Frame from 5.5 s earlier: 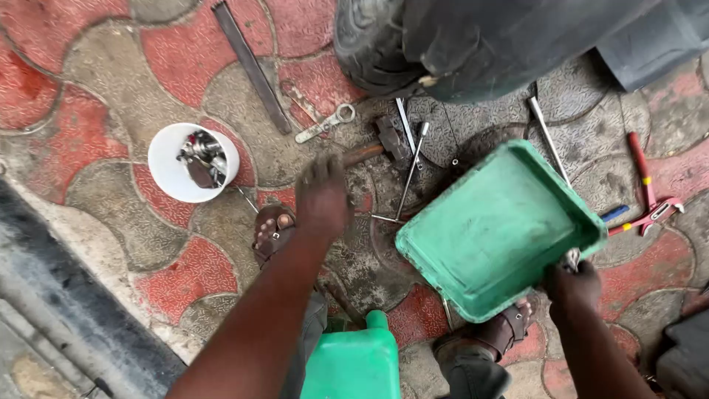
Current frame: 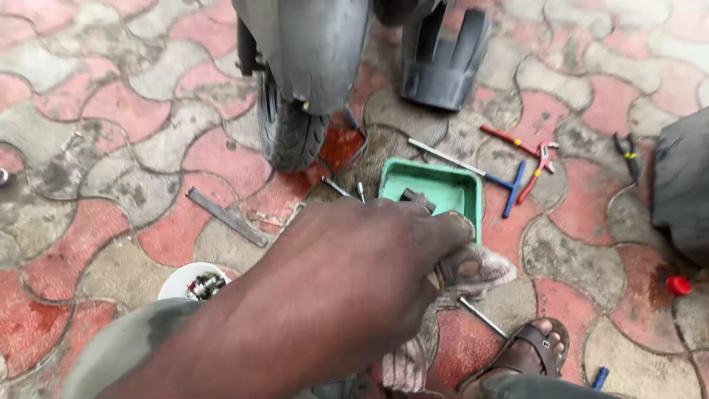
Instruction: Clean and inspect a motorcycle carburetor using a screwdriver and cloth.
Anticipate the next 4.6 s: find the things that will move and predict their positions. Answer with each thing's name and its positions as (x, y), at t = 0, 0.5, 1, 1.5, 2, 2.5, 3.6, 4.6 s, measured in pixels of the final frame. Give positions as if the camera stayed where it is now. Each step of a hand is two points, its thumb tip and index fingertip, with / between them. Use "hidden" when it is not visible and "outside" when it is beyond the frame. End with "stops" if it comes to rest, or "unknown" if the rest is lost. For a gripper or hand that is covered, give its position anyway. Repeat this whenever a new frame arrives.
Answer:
maroon checked cloth: (449, 294) (380, 246) (360, 199) (416, 246) (438, 374) (495, 221) (494, 264) (448, 231)
left hand: (439, 272)/(441, 253) (335, 182)/(356, 172) (314, 130)/(330, 131) (455, 265)/(460, 234) (481, 370)/(523, 290) (452, 219)/(449, 195) (465, 257)/(469, 235) (426, 215)/(425, 211)

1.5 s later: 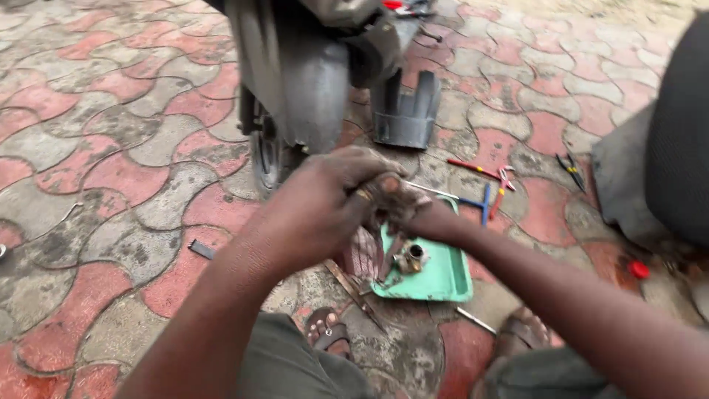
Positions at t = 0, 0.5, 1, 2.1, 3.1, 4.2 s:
maroon checked cloth: (374, 227) (392, 272) (430, 206) (449, 262) (408, 243) (407, 237)
left hand: (386, 186)/(391, 179) (409, 235)/(419, 175) (396, 200)/(392, 188) (423, 258)/(425, 244) (388, 236)/(388, 236) (400, 229)/(408, 232)
right hand: (379, 219)/(372, 208) (395, 233)/(377, 217) (489, 196)/(472, 197) (469, 232)/(472, 221) (419, 265)/(407, 268) (436, 283)/(440, 221)

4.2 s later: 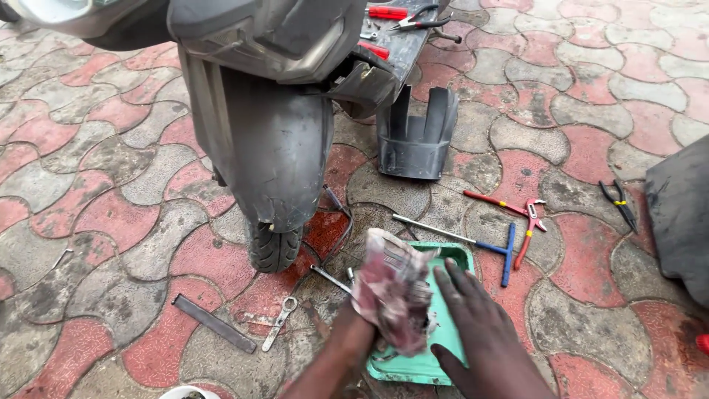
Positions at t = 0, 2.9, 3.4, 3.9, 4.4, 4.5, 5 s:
maroon checked cloth: (393, 290) (395, 309) (444, 287) (421, 289) (421, 318) (409, 306) (406, 312)
left hand: (382, 283)/(396, 280) (371, 307)/(377, 278) (414, 300)/(435, 289) (395, 279)/(408, 270) (410, 305)/(409, 297) (399, 295)/(399, 294) (399, 290)/(414, 278)

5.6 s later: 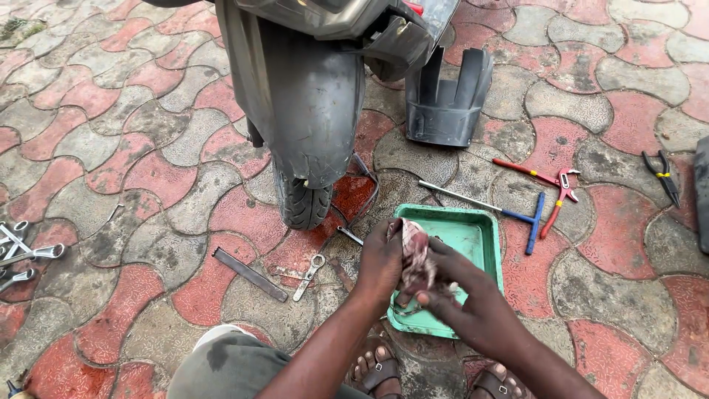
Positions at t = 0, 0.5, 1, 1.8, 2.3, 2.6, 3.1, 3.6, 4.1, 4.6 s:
maroon checked cloth: (415, 262) (440, 278) (439, 272) (461, 294) (410, 257) (472, 296) (408, 270) (463, 281) (451, 300) (436, 274)
left hand: (402, 230)/(413, 230) (417, 255)/(427, 268) (419, 242)/(450, 247) (449, 289)/(451, 231) (407, 253)/(399, 221) (467, 279)/(456, 262) (394, 241)/(382, 216) (448, 279)/(445, 219) (447, 243)/(443, 237) (440, 240)/(450, 236)
right hand: (419, 300)/(415, 255) (391, 349)/(399, 262) (465, 290)/(469, 227) (493, 255)/(480, 252) (399, 307)/(425, 269) (500, 248)/(495, 227) (454, 274)/(460, 241) (447, 289)/(453, 280) (459, 262)/(452, 253) (440, 264)/(439, 241)

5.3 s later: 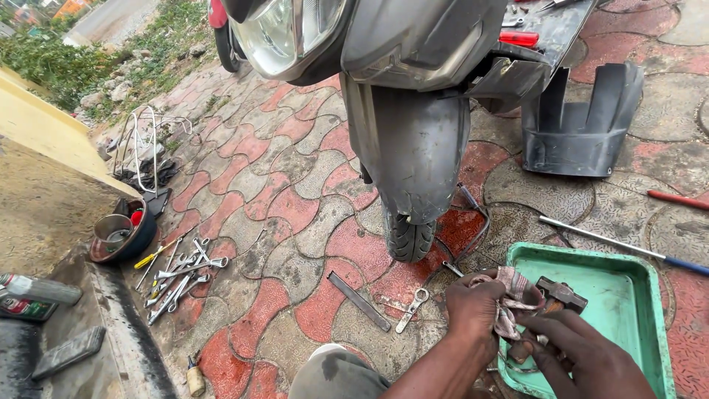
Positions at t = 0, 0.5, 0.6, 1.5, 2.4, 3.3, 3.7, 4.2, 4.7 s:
maroon checked cloth: (513, 301) (558, 332) (539, 335) (560, 353) (642, 336) (621, 309) (648, 306) (568, 306) (602, 294)
left hand: (505, 289)/(502, 273) (550, 297)/(559, 279) (535, 289)/(541, 267) (559, 305)/(572, 291) (636, 367)/(648, 361) (515, 286)/(579, 275) (604, 354)/(635, 328) (493, 287)/(576, 295) (541, 281)/(531, 265)
right hand: (532, 350)/(523, 321) (561, 343)/(564, 313) (544, 364)/(551, 323) (570, 336)/(572, 311) (672, 313)/(649, 306) (656, 301)/(647, 273) (645, 292)/(637, 283) (579, 311)/(579, 321) (690, 285)/(674, 265)

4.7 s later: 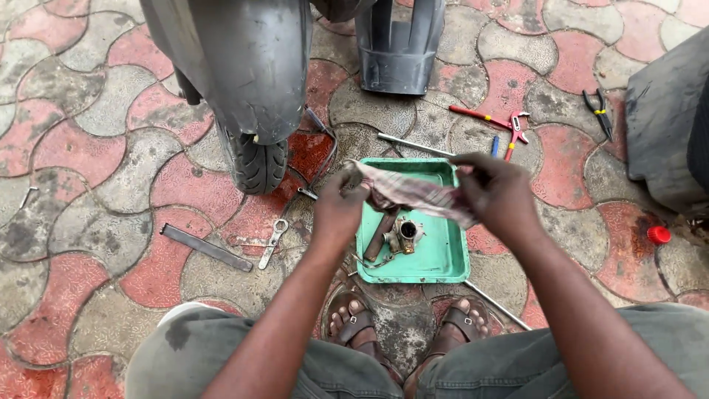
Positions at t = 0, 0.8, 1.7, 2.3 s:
maroon checked cloth: (412, 195) (548, 288) (485, 262) (489, 281)
left hand: (370, 192)/(361, 181) (378, 202)/(377, 193) (383, 204)/(382, 195) (311, 165)/(315, 156)
right hand: (462, 176)/(454, 163) (416, 245)/(423, 222) (465, 272)/(481, 272) (453, 292)/(463, 292)

